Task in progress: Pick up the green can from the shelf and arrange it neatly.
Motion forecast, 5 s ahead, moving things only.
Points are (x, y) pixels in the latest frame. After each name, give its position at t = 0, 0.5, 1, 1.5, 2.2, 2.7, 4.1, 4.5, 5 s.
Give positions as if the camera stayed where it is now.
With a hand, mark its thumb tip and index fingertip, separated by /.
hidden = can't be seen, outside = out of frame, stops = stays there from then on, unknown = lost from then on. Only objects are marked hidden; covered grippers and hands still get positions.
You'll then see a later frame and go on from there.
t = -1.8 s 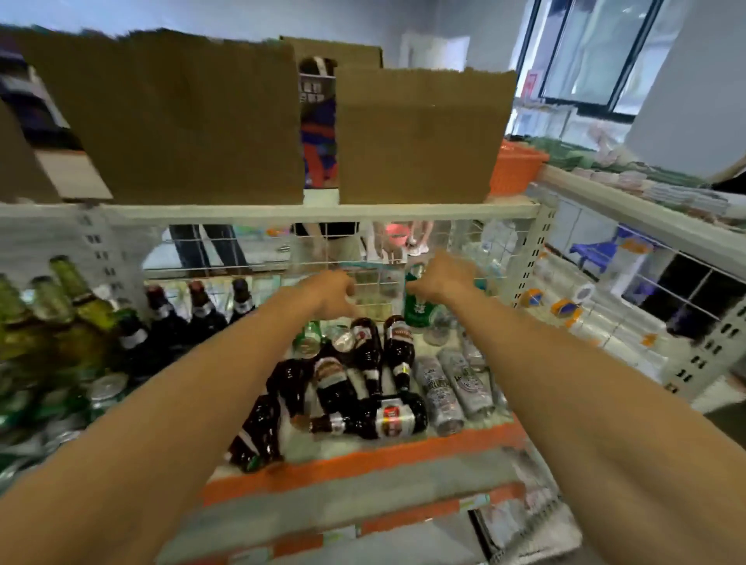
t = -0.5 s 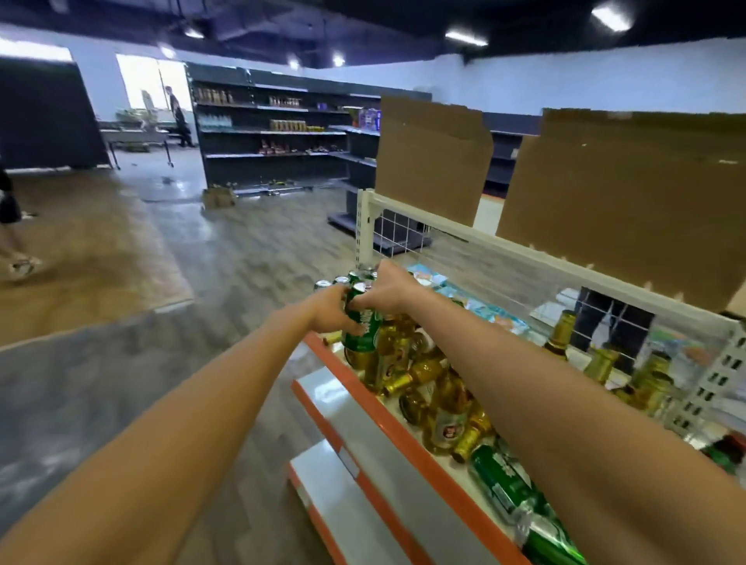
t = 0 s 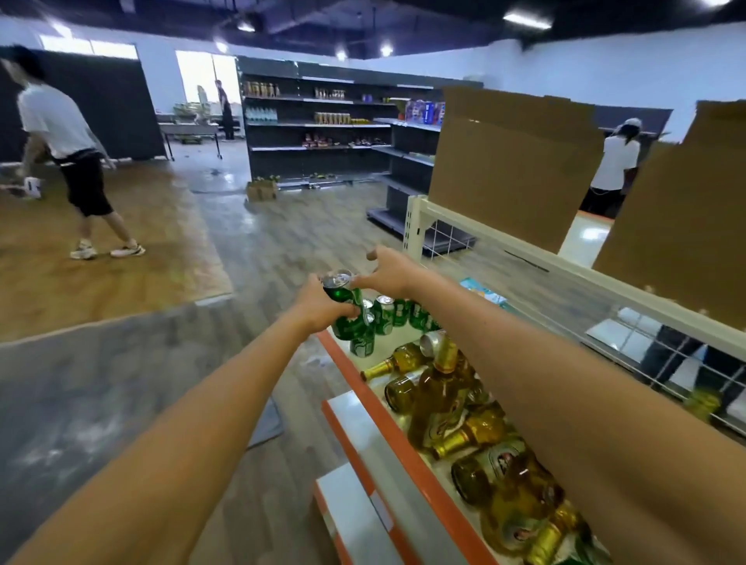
green can: (343, 306) (336, 301) (345, 321) (341, 317) (347, 323) (354, 330) hidden hidden hidden
green can: (362, 338) (362, 338) (363, 334) (365, 336) (373, 337) (380, 338) hidden hidden hidden
left hand: (360, 315)/(335, 294) (342, 299)/(325, 291) (343, 326)/(336, 319) (351, 313)/(334, 308) (353, 326)/(345, 314) (355, 338)/(354, 318) unknown
right hand: (349, 281)/(369, 257) (356, 284)/(369, 286) (358, 309)/(372, 311) (360, 319)/(373, 318) (368, 320)/(374, 317) (375, 327)/(388, 318) unknown

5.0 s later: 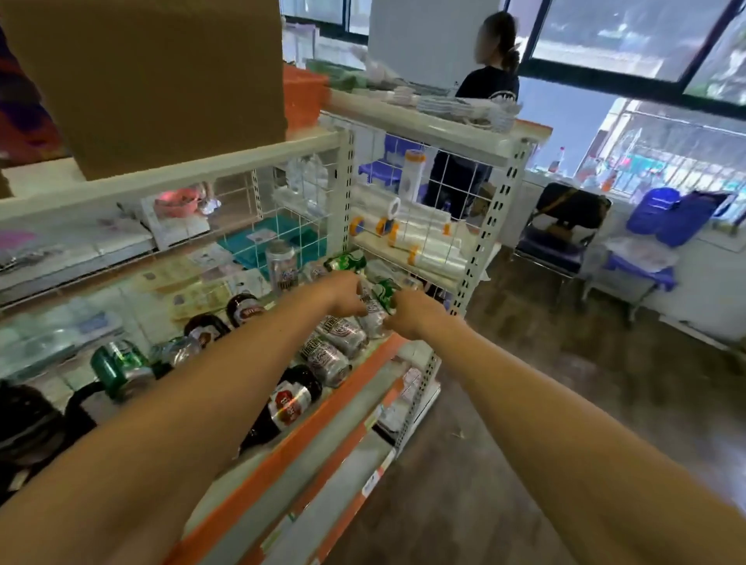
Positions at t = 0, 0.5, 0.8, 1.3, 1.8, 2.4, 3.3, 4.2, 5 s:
green can: (386, 294) (386, 294) (386, 294) (394, 289) (371, 276) (247, 345) hidden hidden hidden
left hand: (368, 310)/(359, 298) (389, 292)/(383, 282) (390, 296)/(384, 292) (380, 289)/(373, 284) (343, 277)/(337, 262) (216, 374)/(182, 331) unknown
right hand: (385, 319)/(394, 308) (402, 307)/(410, 295) (396, 301)/(403, 299) (390, 288)/(405, 277) (364, 270)/(377, 250) (224, 350)/(227, 289) unknown

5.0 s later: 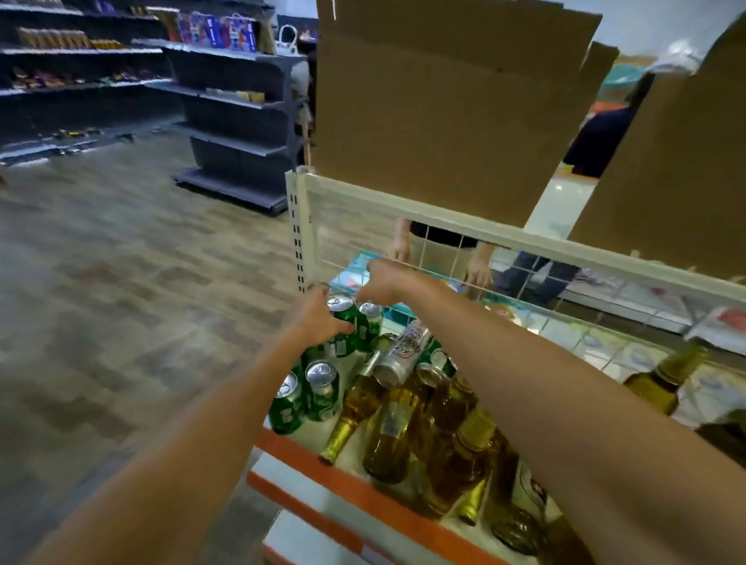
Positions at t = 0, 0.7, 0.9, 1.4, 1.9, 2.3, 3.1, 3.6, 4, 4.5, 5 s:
green can: (340, 325) (332, 332) (329, 337) hidden hidden hidden hidden hidden hidden hidden hidden
left hand: (361, 331)/(334, 299) (351, 326)/(336, 298) (380, 288)/(374, 280) (682, 384)/(652, 352) unknown
right hand: (358, 294)/(368, 280) (368, 310)/(388, 301) (393, 296)/(413, 287) (716, 422)/(739, 409) unknown

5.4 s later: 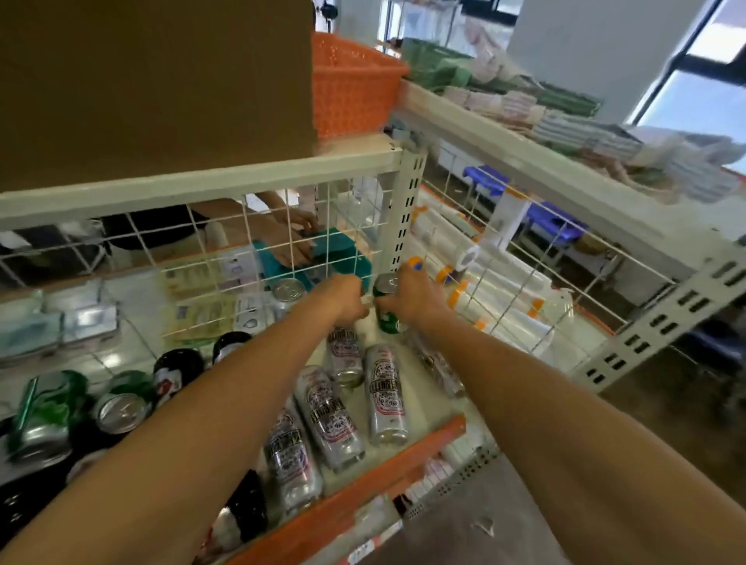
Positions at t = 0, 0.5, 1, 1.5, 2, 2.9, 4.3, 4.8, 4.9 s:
green can: (390, 303) (329, 360) outside hidden hidden hidden hidden hidden hidden
left hand: (368, 312)/(359, 299) (257, 382)/(243, 355) outside unknown
right hand: (375, 299)/(398, 280) (301, 362)/(340, 330) outside unknown

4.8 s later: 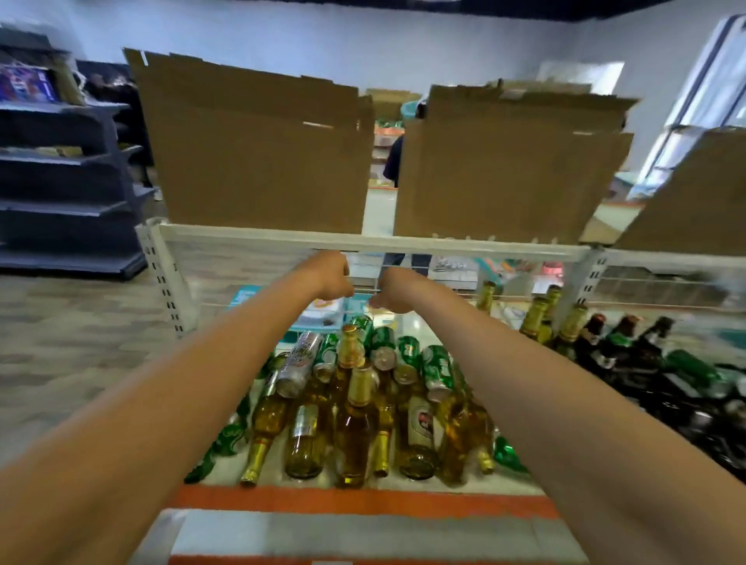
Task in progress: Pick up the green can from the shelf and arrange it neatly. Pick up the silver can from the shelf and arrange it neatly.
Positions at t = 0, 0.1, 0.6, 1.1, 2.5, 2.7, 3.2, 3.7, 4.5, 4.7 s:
left hand: (354, 291)/(344, 277) (396, 286)/(387, 272) outside outside outside outside outside outside outside outside
right hand: (368, 303)/(385, 301) (413, 302)/(428, 301) outside outside outside outside outside outside outside outside

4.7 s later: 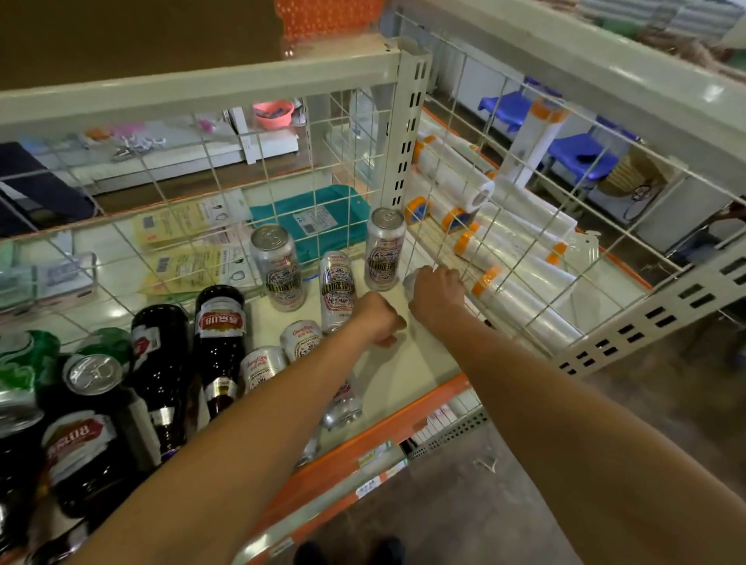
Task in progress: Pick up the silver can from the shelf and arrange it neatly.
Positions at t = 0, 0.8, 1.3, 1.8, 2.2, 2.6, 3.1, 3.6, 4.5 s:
silver can: (429, 301) (416, 274) (410, 271) stops
silver can: (337, 291) (337, 291) (337, 291) (337, 291) (337, 291) (331, 294) (394, 323) (448, 320) (432, 327)
left hand: (403, 328)/(395, 326) (428, 300)/(413, 305) (410, 293)/(405, 294) (343, 302)/(336, 301) (346, 307)/(333, 306) (335, 322)/(324, 318) (400, 348)/(375, 328) (425, 336)/(404, 324) (300, 364)/(303, 335)
right hand: (417, 300)/(429, 278) (396, 278)/(430, 257) (393, 267)/(422, 249) (353, 253)/(361, 253) (319, 282)/(336, 280) (306, 281)/(340, 254) (376, 309)/(397, 282) (429, 311)/(437, 289) (314, 425)/(330, 411)

